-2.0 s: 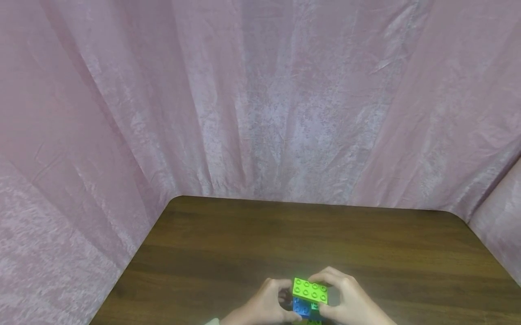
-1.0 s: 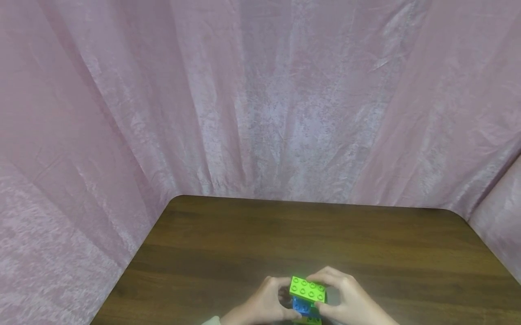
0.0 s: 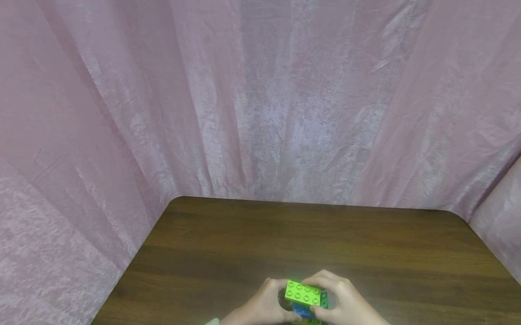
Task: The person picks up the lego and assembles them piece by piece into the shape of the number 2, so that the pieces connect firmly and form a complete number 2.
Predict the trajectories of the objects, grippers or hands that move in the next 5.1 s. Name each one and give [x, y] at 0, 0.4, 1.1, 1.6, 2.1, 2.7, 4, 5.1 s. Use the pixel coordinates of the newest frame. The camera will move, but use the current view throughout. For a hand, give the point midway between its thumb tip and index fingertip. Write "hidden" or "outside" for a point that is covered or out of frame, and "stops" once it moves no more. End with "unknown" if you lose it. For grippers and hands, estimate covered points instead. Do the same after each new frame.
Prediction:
right hand: [303, 296] [303, 297] [309, 296] stops

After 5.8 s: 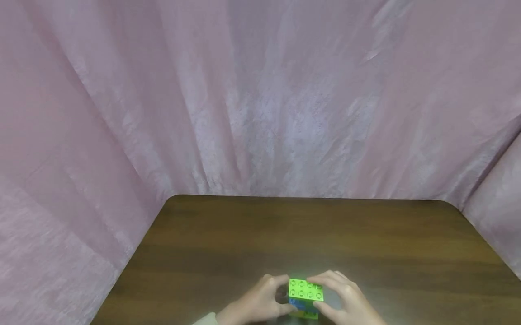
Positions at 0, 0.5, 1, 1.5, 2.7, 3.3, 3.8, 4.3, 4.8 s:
lime green flat lego plate: [306, 290] [304, 276] [301, 259] [303, 246] [298, 237] stops
multicolored lego block stack: [303, 307] [302, 295] [299, 286] [302, 281] [296, 271] [296, 269] stops
left hand: [294, 302] [293, 289] [290, 276] [291, 281] [286, 276] stops
right hand: [307, 290] [308, 276] [305, 260] [308, 246] [303, 248] [302, 256] [306, 252] stops

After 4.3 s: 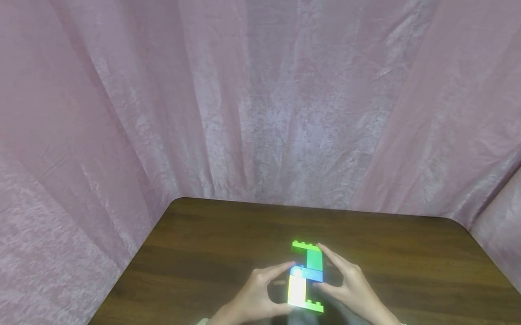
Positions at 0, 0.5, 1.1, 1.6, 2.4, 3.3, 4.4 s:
lime green flat lego plate: [306, 246] [305, 245] [305, 242] [305, 247] [303, 256] [300, 263] [300, 264]
multicolored lego block stack: [305, 278] [304, 277] [304, 273] [304, 277] [304, 285] [303, 289] [302, 292]
left hand: [292, 283] [291, 282] [292, 279] [293, 281] [295, 293] [293, 299] [294, 301]
right hand: [312, 262] [311, 260] [311, 256] [309, 262] [309, 269] [307, 276] [307, 278]

